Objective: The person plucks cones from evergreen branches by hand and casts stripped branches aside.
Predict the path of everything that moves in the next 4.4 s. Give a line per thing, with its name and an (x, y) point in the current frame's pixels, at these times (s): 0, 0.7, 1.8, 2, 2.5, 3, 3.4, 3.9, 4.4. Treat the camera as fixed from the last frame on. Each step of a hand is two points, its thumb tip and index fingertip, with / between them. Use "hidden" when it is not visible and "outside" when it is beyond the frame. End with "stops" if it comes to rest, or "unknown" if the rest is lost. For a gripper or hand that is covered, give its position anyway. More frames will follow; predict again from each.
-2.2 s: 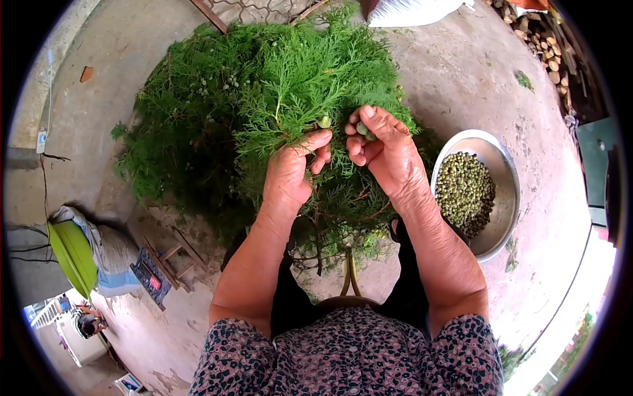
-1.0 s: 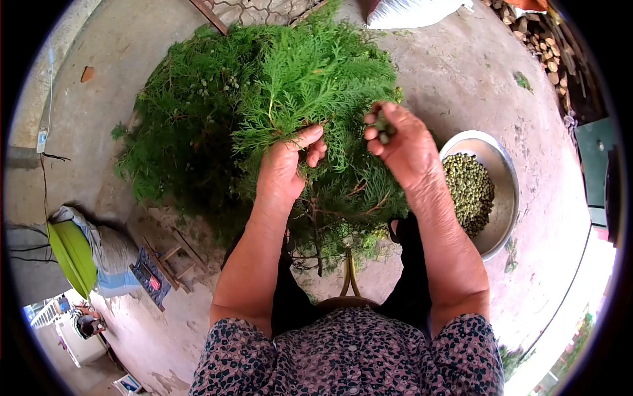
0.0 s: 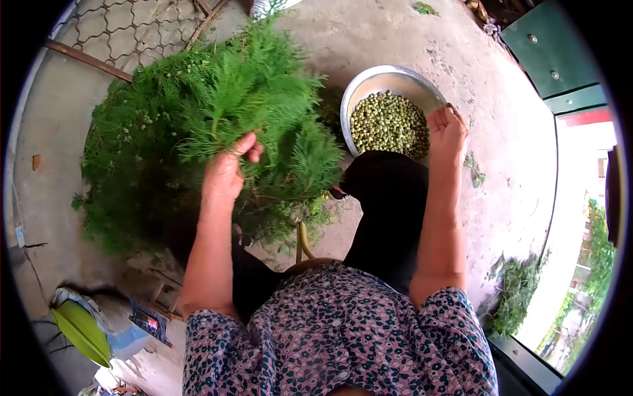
leafy evergreen branch: (259, 124) (261, 180) (272, 193) (272, 192) (268, 191) (271, 193) (267, 192) (266, 189) (263, 183)
left hand: (252, 136)/(254, 133) (268, 197)/(269, 191) (257, 209)/(264, 206) (256, 203)/(263, 202) (261, 204)/(268, 199) (263, 210)/(269, 204) (260, 210)/(270, 199) (260, 205)/(267, 201) (265, 199)/(271, 196)
right hand: (446, 108)/(445, 103) (263, 228)/(251, 217) (295, 191)/(295, 189) (297, 196)/(296, 188) (276, 200)/(274, 189) (285, 198)/(280, 194) (281, 196)/(278, 195) (285, 192)/(279, 187) (263, 200)/(269, 184)

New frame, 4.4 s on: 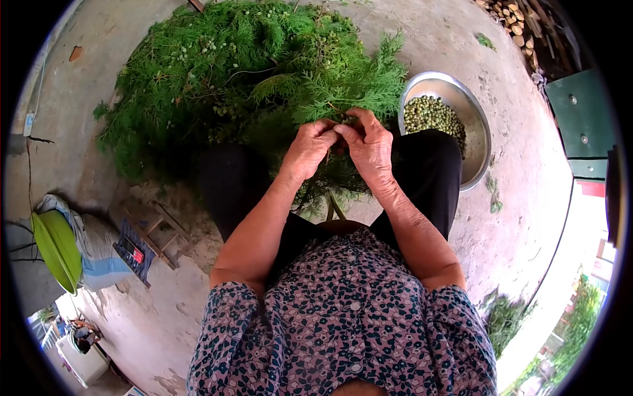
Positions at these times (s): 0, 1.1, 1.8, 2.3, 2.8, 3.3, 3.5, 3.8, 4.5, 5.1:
leafy evergreen branch: (344, 114) (342, 117) (326, 116) (306, 110) (296, 114) (327, 82) (350, 74) (362, 84) (379, 66) (359, 58)
left hand: (338, 131)/(343, 132) (340, 133)/(338, 137) (304, 112)/(307, 116) (270, 88)/(275, 93) (241, 81)/(251, 84) (313, 127)/(302, 106) (307, 149)/(302, 129) (288, 132)/(285, 128) (295, 102)/(292, 90) (329, 84)/(317, 78)
right hand: (341, 127)/(352, 115) (349, 122)/(347, 127) (440, 117)/(430, 113) (400, 142)/(398, 136) (352, 175)/(355, 156) (376, 153)/(377, 147) (389, 144)/(389, 137) (400, 137)/(399, 135) (397, 156)/(397, 148) (384, 157)/(377, 155)

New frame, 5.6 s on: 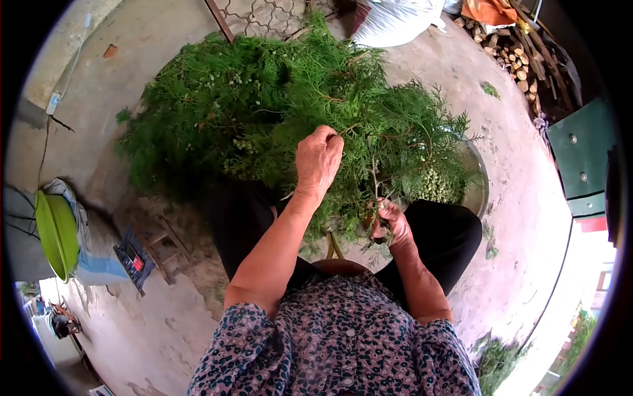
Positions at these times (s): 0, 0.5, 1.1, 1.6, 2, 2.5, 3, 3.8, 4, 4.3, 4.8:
leafy evergreen branch: (368, 121) (362, 119) (363, 132) (358, 129) (355, 131) (355, 123) (379, 124) (370, 124) (348, 120) (322, 126) (305, 144)
left hand: (336, 138)/(335, 140) (336, 143)/(332, 152) (310, 127)/(316, 137) (324, 113)/(323, 109) (319, 104)/(316, 94) (381, 145)/(389, 119) (346, 161)/(356, 144) (342, 160)/(344, 150) (311, 135)/(312, 131) (268, 112)/(274, 103) (231, 98)/(229, 93)
right hand: (380, 205)/(373, 205) (377, 208)/(366, 210) (380, 205)/(368, 208) (377, 205)/(365, 213) (372, 203)/(364, 207) (388, 194)/(373, 218) (396, 192)/(387, 211) (393, 197)/(386, 215) (392, 199)/(383, 220) (380, 200)/(378, 219) (381, 200)/(385, 213)

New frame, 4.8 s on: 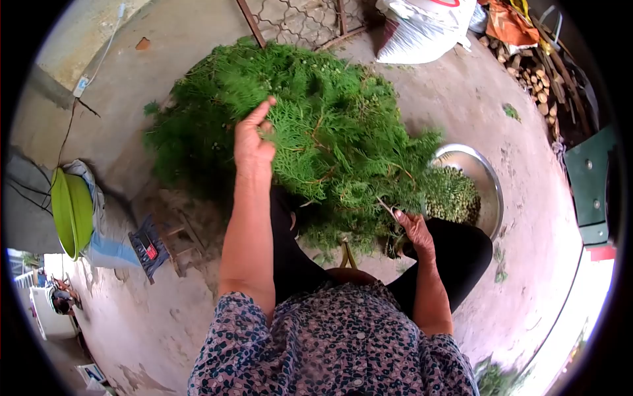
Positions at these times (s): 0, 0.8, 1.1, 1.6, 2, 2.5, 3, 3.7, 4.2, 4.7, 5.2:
leafy evergreen branch: (331, 153) (373, 164) (359, 166) (344, 179) (361, 162) (462, 111) (548, 175) (556, 319) (525, 390) hidden hidden
left hand: (265, 103)/(263, 98) (363, 157)/(361, 156) (331, 182)/(339, 174) (309, 181)/(310, 175) (301, 180)/(301, 174) (314, 139)/(311, 139) (315, 128)/(315, 126) (315, 116)/(317, 117) (428, 158)/(432, 152) (467, 275)/(484, 269) (423, 239)/(435, 235)
right hand: (398, 214)/(400, 227) (386, 213)/(392, 222) (391, 211)/(396, 208) (367, 232)/(365, 233) (380, 223)/(384, 218) (452, 194)/(457, 187) (502, 230)/(502, 224) (515, 341)/(512, 340) (511, 316)/(509, 313) (469, 261)/(461, 251) (494, 230)/(486, 225)

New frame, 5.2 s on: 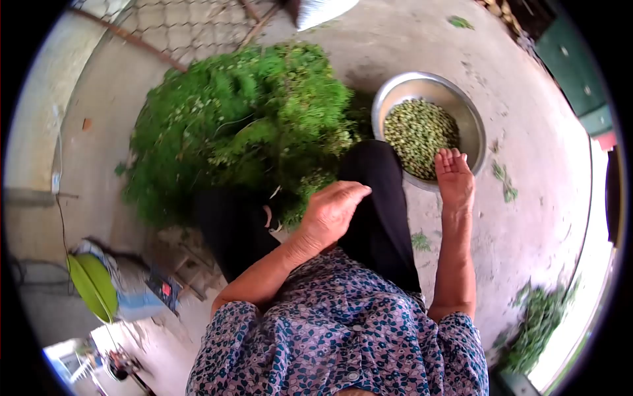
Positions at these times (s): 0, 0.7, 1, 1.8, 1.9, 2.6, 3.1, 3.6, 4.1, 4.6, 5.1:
long thick-stemmed evergreen branch: hidden (287, 130) (287, 130) (297, 130) (294, 127) (273, 119) (263, 119) (238, 114) (238, 114) (238, 114) hidden
forked evergreen branch with cones: hidden hidden hidden hidden hidden (194, 122) (194, 122) (194, 122) (194, 122) (175, 122) (221, 117)
left hand: (356, 198)/(364, 189) (162, 156)/(161, 152) (169, 144)/(170, 141) (156, 156)/(158, 152) (155, 156)/(157, 153) (156, 151)/(158, 147) (159, 147)/(159, 144) (202, 119)/(207, 115) (195, 127)/(198, 123) (179, 133)/(181, 128) (176, 146)/(175, 141)
right hand: (465, 152)/(454, 150) (299, 119)/(294, 119) (283, 124)/(279, 123) (289, 151)/(289, 147) (288, 149)/(289, 146) (262, 81)/(263, 84) (263, 93)/(258, 97) (221, 162)/(218, 162) (213, 153)/(218, 149) (187, 137)/(191, 141) (246, 161)/(251, 163)

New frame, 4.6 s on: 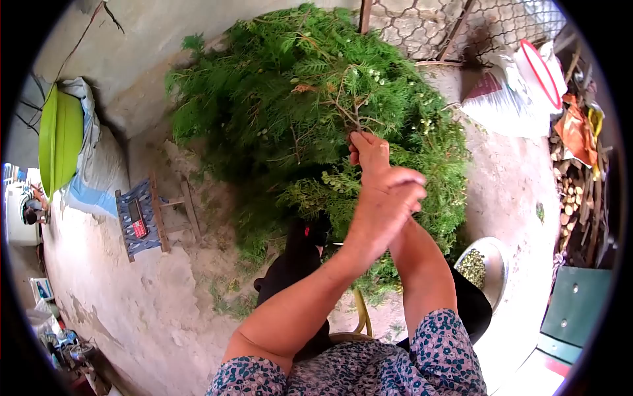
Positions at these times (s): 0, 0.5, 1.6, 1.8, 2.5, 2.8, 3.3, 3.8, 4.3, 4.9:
forked evergreen branch with cones: (341, 89) (430, 189) (442, 279) (436, 281) (427, 277) stops
left hand: (419, 186)/(422, 180) (416, 214)/(414, 200) (425, 317)/(431, 312) (419, 317)/(424, 312) (419, 314)/(419, 313) (418, 310)/(417, 309) stops
right hand: (353, 135)/(350, 143) (417, 267)/(415, 269) (437, 319)/(436, 314) (431, 315)/(428, 315) (438, 309)/(430, 307) (431, 315)/(429, 308) (435, 309)/(430, 306) (439, 315)/(442, 304) (442, 309)/(445, 300) (424, 310)/(419, 310)

